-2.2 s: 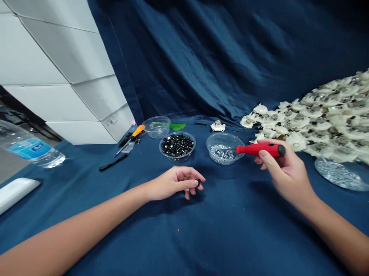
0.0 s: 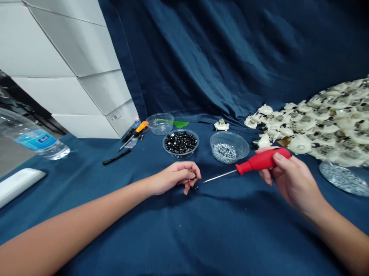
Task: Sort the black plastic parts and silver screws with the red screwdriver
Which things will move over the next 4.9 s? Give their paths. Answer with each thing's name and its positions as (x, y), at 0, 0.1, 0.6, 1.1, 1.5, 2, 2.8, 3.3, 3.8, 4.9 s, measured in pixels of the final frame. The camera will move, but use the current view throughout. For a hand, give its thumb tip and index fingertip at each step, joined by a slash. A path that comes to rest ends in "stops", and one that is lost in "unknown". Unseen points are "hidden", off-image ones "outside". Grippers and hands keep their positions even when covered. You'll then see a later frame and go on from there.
red screwdriver: (254, 163) (249, 168) (243, 170) (248, 165) (255, 161) (253, 162) (254, 166) (258, 178) (267, 179) (270, 161)
small black plastic part: (194, 176) (194, 176) (194, 176) (194, 177) (198, 177) (199, 178) (199, 183) (197, 190) (200, 185) (196, 173)
small silver screw: (197, 187) (197, 187) (197, 188) (201, 181) (202, 176) (201, 175) (201, 181) (201, 193) (202, 185) (207, 170)
left hand: (197, 177)/(199, 180) (196, 176)/(199, 178) (197, 176)/(199, 179) (197, 177)/(198, 179) (201, 176)/(204, 179) (203, 180)/(202, 184) (203, 186)/(200, 187) (202, 196)/(201, 196) (204, 191)/(206, 187) (199, 179)/(204, 173)
right hand: (272, 153)/(258, 153) (267, 157)/(254, 156) (257, 161)/(247, 159) (267, 156)/(254, 155) (279, 152)/(261, 149) (278, 155)/(259, 150) (277, 157)/(259, 154) (278, 176)/(265, 164) (286, 180)/(278, 164) (292, 160)/(279, 150)

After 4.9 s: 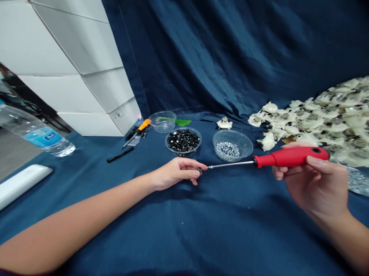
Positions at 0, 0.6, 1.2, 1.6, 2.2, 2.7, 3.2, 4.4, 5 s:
red screwdriver: (276, 159) (269, 162) (266, 164) (263, 164) (257, 163) (254, 164) (256, 168) (255, 164) (254, 164)
small black plastic part: (199, 170) (200, 172) (200, 174) (199, 173) (197, 168) (198, 170) (200, 181) (199, 174) (199, 174)
small silver screw: (210, 167) (205, 170) (204, 172) (202, 172) (201, 168) (201, 169) (203, 180) (201, 174) (201, 173)
left hand: (202, 176)/(207, 171) (203, 179)/(200, 173) (203, 180)/(198, 175) (202, 179)/(197, 174) (201, 174)/(197, 172) (201, 176)/(197, 173) (203, 189)/(198, 182) (203, 180)/(197, 176) (202, 180)/(197, 176)
right hand: (300, 158)/(285, 148) (292, 162)/(278, 151) (289, 163)/(276, 152) (284, 161)/(271, 155) (270, 152)/(269, 156) (268, 152)/(268, 165) (280, 150)/(269, 161) (275, 152)/(271, 161) (272, 153)/(272, 163)

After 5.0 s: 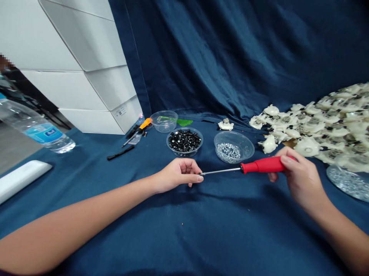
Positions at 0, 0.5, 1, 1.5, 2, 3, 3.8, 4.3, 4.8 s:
left hand: (204, 181)/(199, 177) (205, 182)/(199, 177) (206, 181)/(200, 176) (206, 181)/(200, 176) (207, 185)/(201, 179) (208, 189)/(201, 183) (207, 188)/(201, 182) (207, 186)/(201, 181) (207, 184)/(200, 179)
right hand: (276, 156)/(275, 166) (275, 153)/(274, 166) (285, 158)/(278, 163) (290, 160)/(280, 157) (288, 163)/(282, 162) (281, 159)/(285, 175) (276, 157)/(276, 170) (275, 159)/(273, 155) (276, 159)/(273, 161)

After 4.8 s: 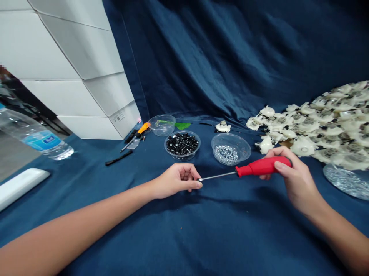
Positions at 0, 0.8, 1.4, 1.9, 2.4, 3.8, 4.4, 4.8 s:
right hand: (270, 161)/(268, 163) (272, 163)/(269, 160) (268, 160)/(271, 171) (270, 160)/(267, 163) (271, 160)/(273, 176) (275, 163)/(271, 162) (266, 158)/(273, 173) (270, 169)/(266, 158)

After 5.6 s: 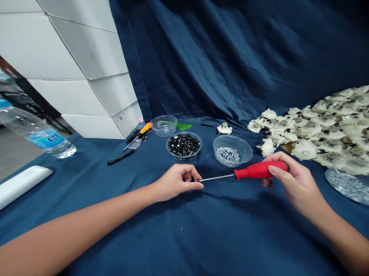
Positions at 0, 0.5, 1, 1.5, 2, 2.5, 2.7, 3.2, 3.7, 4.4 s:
red screwdriver: (251, 172) (251, 172) (252, 171) (251, 172) (253, 169) (267, 167) (267, 177) (269, 175) (277, 147) (239, 168)
small black plastic part: (200, 182) (199, 181) (200, 182) (199, 178) (201, 173) (206, 185) (206, 185) hidden hidden hidden
left hand: (207, 188)/(200, 184) (207, 187)/(200, 181) (207, 188)/(197, 183) (206, 184)/(197, 178) (205, 173)/(202, 170) (205, 178)/(202, 178) (205, 179)/(203, 177) (203, 192)/(214, 187) (191, 157)/(189, 137) (187, 154)/(185, 133)
right hand: (266, 165)/(265, 169) (265, 166)/(264, 164) (269, 163)/(265, 163) (264, 162)/(260, 162) (269, 158)/(260, 162) (284, 159)/(273, 159) (278, 163)/(270, 164) (284, 161)/(273, 162) (296, 149)/(291, 139) (251, 183)/(244, 163)

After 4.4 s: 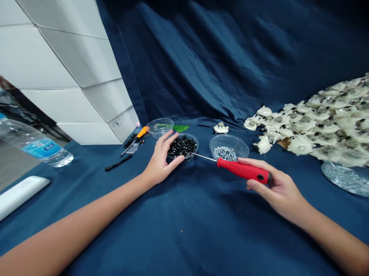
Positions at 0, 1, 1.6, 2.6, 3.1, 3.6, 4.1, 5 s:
red screwdriver: (234, 167) (241, 166) (231, 183) (226, 200) (222, 201) (223, 200) (224, 199) (225, 197)
clear bowl of black plastic parts: (182, 147) (184, 150) (184, 152) (183, 154) (184, 156) stops
small black plastic part: hidden hidden hidden (176, 189) (179, 196) (179, 196) (180, 193) (181, 192)
left hand: (183, 156)/(179, 135) (175, 151)/(174, 133) (176, 154)/(174, 136) (177, 157)/(175, 136) (179, 161)/(176, 136) (181, 166)/(177, 138) stops
right hand: (245, 181)/(238, 161) (251, 180)/(246, 160) (245, 182)/(236, 174) (235, 210)/(229, 202) (230, 211)/(223, 202) (231, 211)/(223, 203) (232, 209)/(226, 201) (233, 207)/(226, 199)

